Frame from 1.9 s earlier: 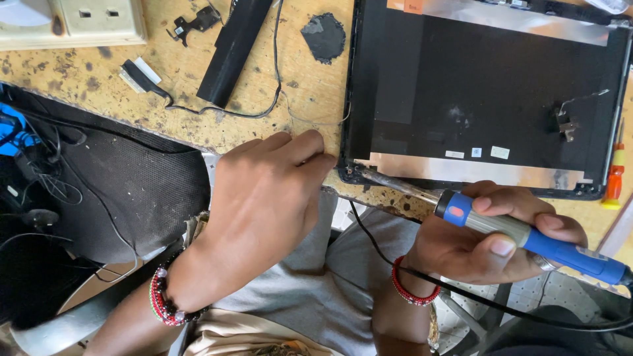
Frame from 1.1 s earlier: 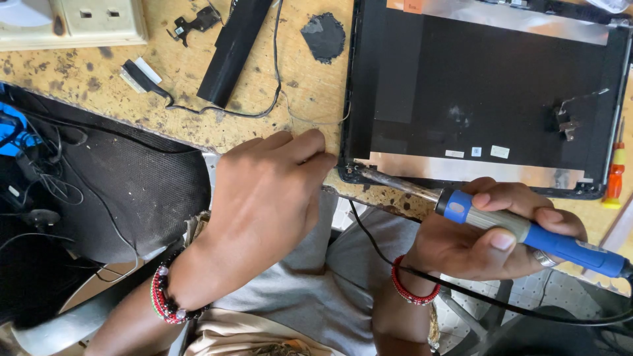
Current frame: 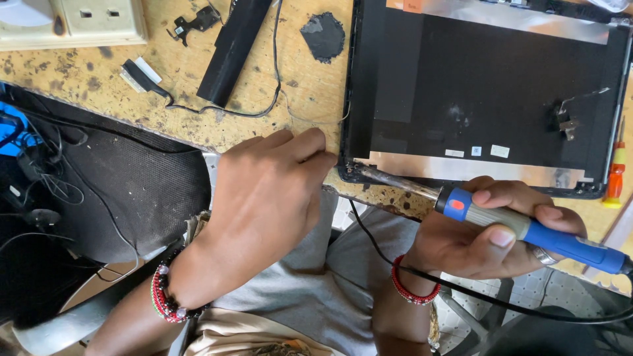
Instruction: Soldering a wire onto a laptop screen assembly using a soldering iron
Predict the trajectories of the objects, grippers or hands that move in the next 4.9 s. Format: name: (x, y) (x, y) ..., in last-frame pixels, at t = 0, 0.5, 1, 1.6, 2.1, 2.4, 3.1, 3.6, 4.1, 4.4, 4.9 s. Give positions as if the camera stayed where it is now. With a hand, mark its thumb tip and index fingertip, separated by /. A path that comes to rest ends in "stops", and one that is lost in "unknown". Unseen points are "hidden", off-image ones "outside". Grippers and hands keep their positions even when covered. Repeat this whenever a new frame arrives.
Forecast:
left hand: (307, 175)/(312, 180) (309, 179)/(311, 181) (310, 179)/(311, 183) (310, 180)/(311, 184) (310, 179)/(311, 185) (304, 176)/(308, 181) (317, 168)/(321, 170) (310, 169)/(326, 165) stops
right hand: (507, 230)/(547, 210) (507, 227)/(542, 208) (516, 227)/(543, 209) (510, 216)/(546, 196) (510, 214)/(544, 195) (510, 211)/(544, 196) (510, 209)/(549, 194) (510, 213)/(542, 191) (505, 214)/(541, 198) (504, 220)/(542, 204) (497, 225)/(538, 215)

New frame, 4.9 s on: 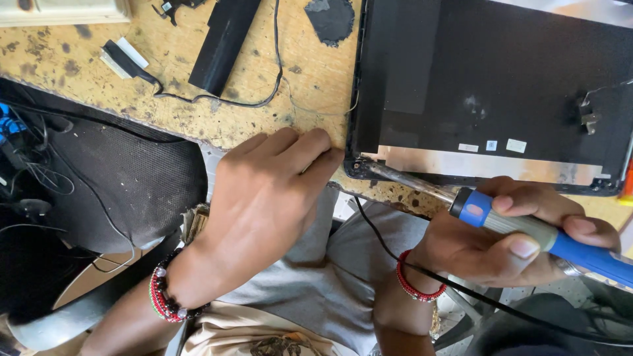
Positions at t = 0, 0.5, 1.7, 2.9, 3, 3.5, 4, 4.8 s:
left hand: (315, 165)/(329, 161) (325, 168)/(326, 165) (319, 171)/(326, 165) (310, 175)/(326, 162) (307, 171)/(325, 163) (314, 166)/(320, 170) (312, 169)/(323, 166) (303, 171)/(318, 159)
right hand: (526, 237)/(572, 226) (528, 245)/(572, 218) (527, 241)/(585, 210) (528, 239)/(591, 212) (528, 237)/(593, 213) (531, 238)/(592, 210) (529, 236)/(589, 212) (530, 238)/(579, 208)

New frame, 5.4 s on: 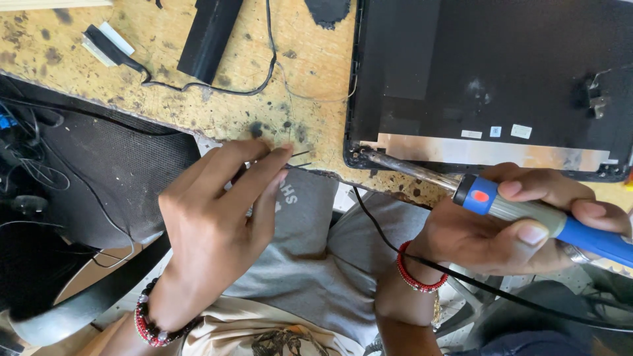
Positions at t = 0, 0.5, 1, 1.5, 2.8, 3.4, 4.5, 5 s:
blue and grey soldering iron: (508, 209) (517, 213) (578, 221) (628, 250) outside (605, 195) (592, 190) (591, 187)
thin black tweezers: (255, 165) (250, 164) (308, 80) (282, 86) stops
metal laptop hinge bracket: hidden hidden outside outside (337, 156) (409, 169) (400, 143) (398, 142)
left hand: (277, 169)/(289, 151) (275, 167)/(287, 149) (322, 92)/(333, 69) (189, 23)/outside (319, 185)/(315, 184) (367, 193)/(375, 190) (383, 176)/(383, 170) (381, 175)/(383, 171)
right hand: (536, 231)/(589, 200) (542, 234)/(595, 213) (604, 241)/outside outside outside (626, 225)/outside (592, 214)/(617, 188) (595, 217)/(618, 181)

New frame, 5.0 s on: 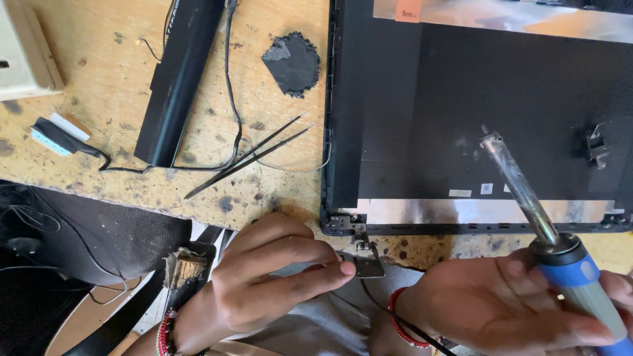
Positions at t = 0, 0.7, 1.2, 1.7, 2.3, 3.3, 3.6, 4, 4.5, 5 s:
blue and grey soldering iron: (582, 294) (582, 294) (579, 295) (578, 292) (577, 292) (574, 291) (572, 290) (572, 291) (575, 293) (597, 313)
metal laptop hinge bracket: (362, 245) (361, 243) (360, 243) (360, 242) (359, 243) (357, 243) (356, 243) (357, 243) (357, 247) (240, 100)
left hand: (347, 273)/(351, 266) (345, 271)/(349, 265) (347, 272)/(348, 266) (346, 271)/(349, 264) (340, 273)/(349, 262) (343, 271)/(347, 265) (340, 272)/(346, 265) (343, 272)/(346, 264) (345, 279)/(343, 274) (227, 141)/(233, 144)
right hand: (585, 336)/(612, 287) (574, 336)/(603, 284) (574, 333)/(606, 281) (561, 330)/(584, 279) (569, 329)/(588, 283) (557, 327)/(593, 289) (557, 325)/(583, 285) (555, 324)/(594, 290) (567, 333)/(574, 286) outside

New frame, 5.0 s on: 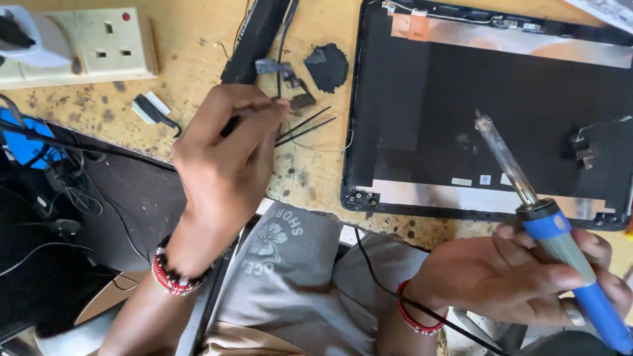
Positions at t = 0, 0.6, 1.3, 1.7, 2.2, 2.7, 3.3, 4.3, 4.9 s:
blue and grey soldering iron: (558, 246) (578, 243) (540, 248) (529, 248) (515, 263) (497, 253) (494, 250) stops
thin black tweezers: (287, 137) (287, 137) (296, 155) (292, 223) (296, 213) stops
left hand: (280, 109)/(284, 111) (326, 144)/(329, 121) (299, 174)/(308, 162) (318, 233)/(325, 223) (318, 218)/(323, 215) (312, 217)/(327, 209) (313, 215)/(327, 208) (301, 213)/(323, 210) (299, 212)/(323, 209)
right hand: (570, 275)/(599, 267) (602, 282)/(619, 276) (560, 272)/(597, 273) (533, 272)/(595, 278) (534, 293)/(578, 275) (514, 259)/(554, 252) (516, 269)/(552, 251) (525, 261)/(549, 247) (521, 262)/(548, 244)

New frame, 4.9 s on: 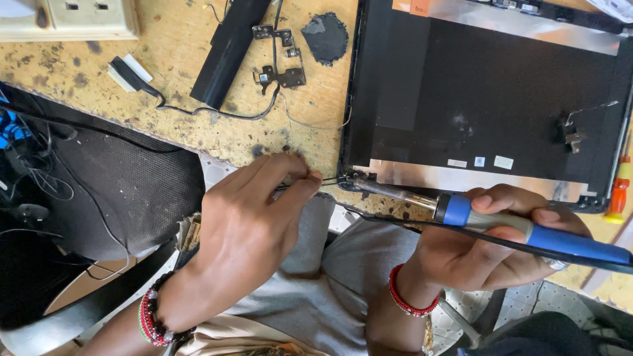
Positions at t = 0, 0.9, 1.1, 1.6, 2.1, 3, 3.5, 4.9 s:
thin black tweezers: (285, 186) (284, 185) (285, 185) (283, 189) (300, 189) (302, 183) (297, 182) (292, 183)
left hand: (292, 183)/(317, 181) (295, 184)/(317, 180) (297, 182)/(318, 180) (295, 184)/(319, 184) (317, 185)/(330, 185) (314, 188)/(329, 183) (316, 181)/(327, 181) (317, 183)/(326, 178)

